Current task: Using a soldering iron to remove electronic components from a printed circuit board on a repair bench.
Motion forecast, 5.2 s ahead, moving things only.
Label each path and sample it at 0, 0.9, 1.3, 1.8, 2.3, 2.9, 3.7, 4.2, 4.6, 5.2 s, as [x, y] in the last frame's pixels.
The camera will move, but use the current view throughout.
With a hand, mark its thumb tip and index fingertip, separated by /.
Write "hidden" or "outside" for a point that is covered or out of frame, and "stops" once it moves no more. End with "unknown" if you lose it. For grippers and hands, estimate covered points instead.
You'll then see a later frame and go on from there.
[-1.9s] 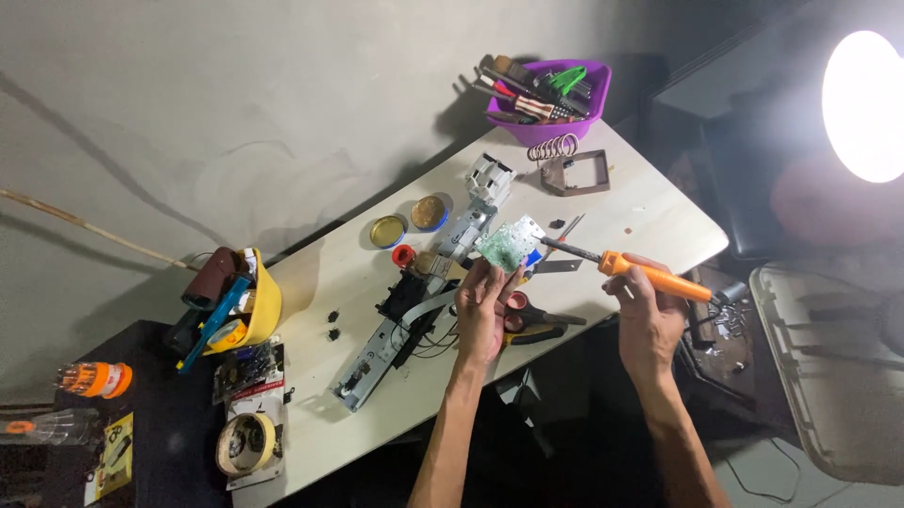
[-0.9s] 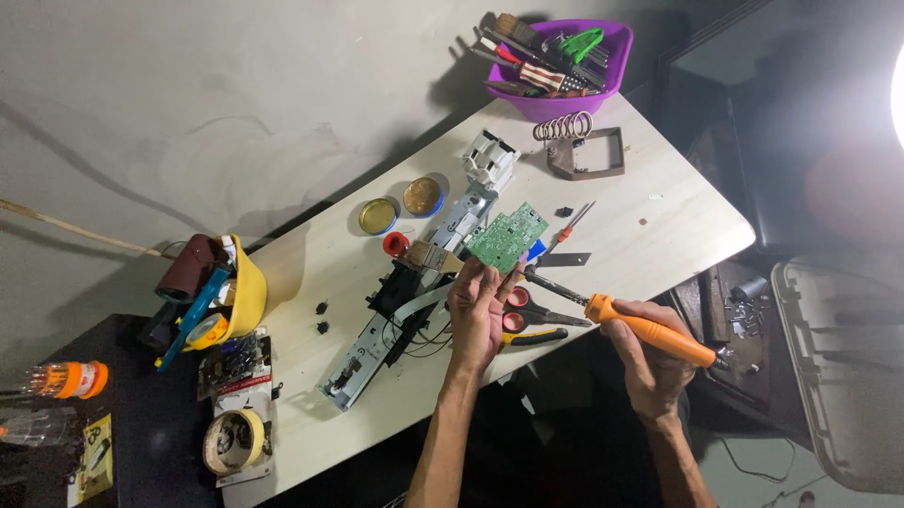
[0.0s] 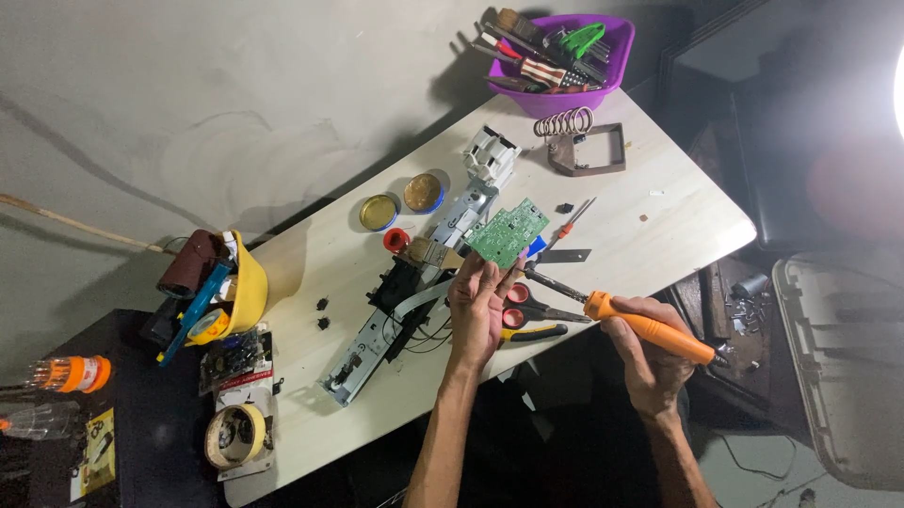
orange-handled soldering iron: [621, 316] [632, 316] [631, 316] [637, 306] [634, 294] stops
left hand: [499, 268]/[502, 241] [496, 268]/[499, 255] [487, 265]/[488, 276] [504, 269]/[498, 271] [501, 275]/[493, 250] stops
right hand: [615, 320]/[622, 305] [627, 316]/[633, 304] [628, 319]/[635, 305] [638, 306]/[634, 292] [638, 290]/[629, 275] [631, 292]/[625, 276] stops

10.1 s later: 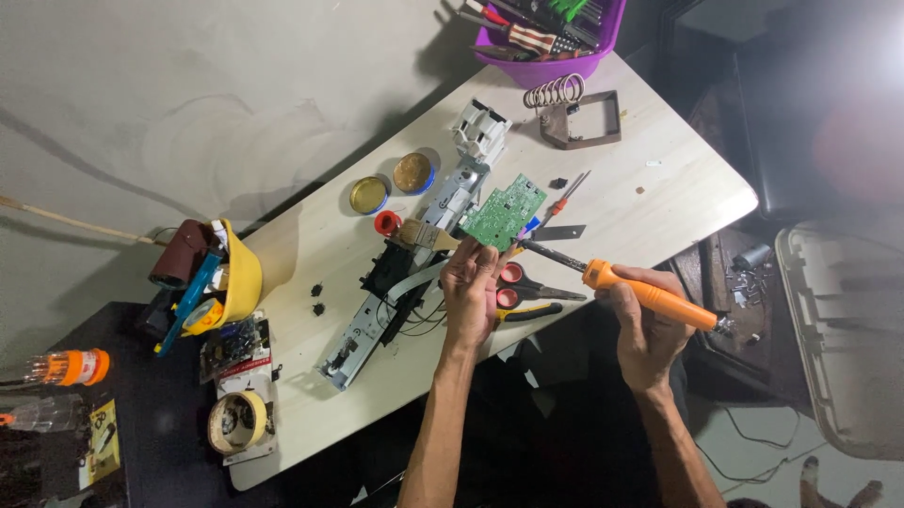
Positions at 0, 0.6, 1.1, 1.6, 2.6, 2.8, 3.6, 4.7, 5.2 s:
orange-handled soldering iron: [619, 285] [620, 283] [621, 280] [623, 278] [622, 282] [623, 282] [628, 278] [632, 267] [633, 268]
right hand: [616, 280]/[619, 267] [616, 278]/[617, 266] [619, 276]/[617, 263] [621, 271]/[617, 258] [618, 276]/[619, 264] [622, 275]/[620, 263] [626, 271]/[621, 260] [635, 257]/[622, 256] [636, 261]/[623, 255]

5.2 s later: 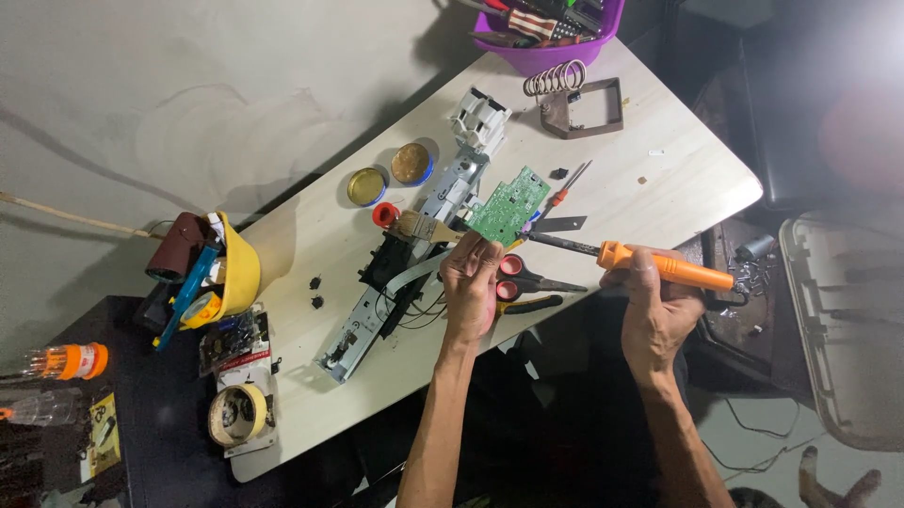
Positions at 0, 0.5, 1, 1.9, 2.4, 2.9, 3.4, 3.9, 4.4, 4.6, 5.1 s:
green circuit board: [508, 207] [508, 208] [509, 208] [512, 207] [519, 207] [528, 210] [532, 212] [536, 217] [533, 211] [522, 212] [518, 215]
orange-handled soldering iron: [636, 261] [636, 258] [637, 261] [640, 258] [653, 253] [661, 227] [668, 224] [671, 217] [680, 212] [707, 239] [616, 326]
left hand: [498, 248]/[488, 222] [498, 248]/[488, 222] [499, 248]/[489, 222] [500, 247]/[491, 221] [505, 251]/[494, 229] [530, 256]/[518, 236] [538, 258]/[524, 244] [542, 259]/[527, 238] [535, 257]/[520, 236] stops
right hand: [639, 254]/[625, 247] [640, 251]/[625, 248] [640, 253]/[629, 244] [645, 253]/[633, 244] [661, 246]/[645, 238] [672, 214]/[653, 223] [679, 205]/[654, 228] [684, 201]/[660, 222] [685, 199]/[671, 211] [707, 227]/[693, 231] [600, 324]/[606, 315]

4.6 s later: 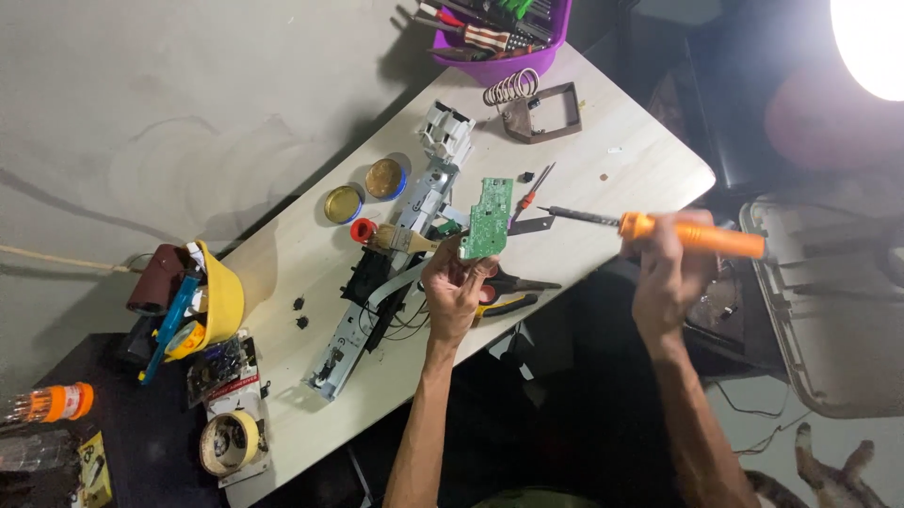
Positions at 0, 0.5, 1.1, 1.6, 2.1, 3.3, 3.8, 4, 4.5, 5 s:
green circuit board: [489, 219] [485, 222] [484, 225] [486, 225] [482, 224] [490, 226] [492, 226] [493, 225] [498, 226] [499, 239]
orange-handled soldering iron: [660, 230] [583, 320] [576, 324] [576, 320] [615, 299] [612, 295] [612, 293] [613, 294] [617, 293] [611, 299]
left hand: [502, 261]/[484, 239] [503, 263]/[485, 241] [503, 264]/[485, 242] [504, 264]/[486, 244] [487, 267]/[472, 247] [494, 268]/[479, 244] [495, 269]/[480, 247] [496, 268]/[480, 246] [495, 269]/[481, 254] [508, 274]/[490, 265]
right hand: [657, 219]/[647, 224] [568, 320]/[571, 310] [561, 324]/[560, 315] [561, 322]/[563, 311] [614, 294]/[617, 281] [611, 289]/[618, 276] [615, 289]/[619, 276] [616, 289]/[620, 278] [618, 287]/[618, 278] [610, 296]/[617, 285]

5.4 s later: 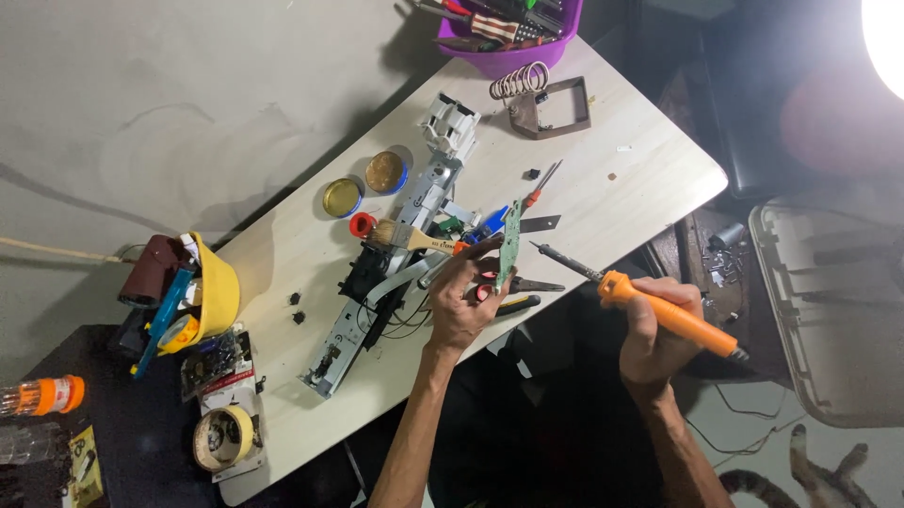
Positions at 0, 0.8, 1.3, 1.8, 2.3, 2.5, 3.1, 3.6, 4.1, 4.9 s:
orange-handled soldering iron: [637, 299] [629, 281] [623, 278] [623, 279] [612, 293] [606, 298] [599, 307] [596, 309] [579, 326] [578, 328]
left hand: [516, 272]/[501, 258] [517, 275]/[495, 271] stops
right hand: [638, 292]/[641, 286] [628, 269]/[625, 264] [623, 268]/[622, 262] [622, 270]/[621, 263] [607, 281]/[611, 275] [598, 288]/[607, 281] [587, 300]/[599, 293] [582, 304]/[594, 295] [562, 326]/[567, 316] [560, 327]/[568, 317]

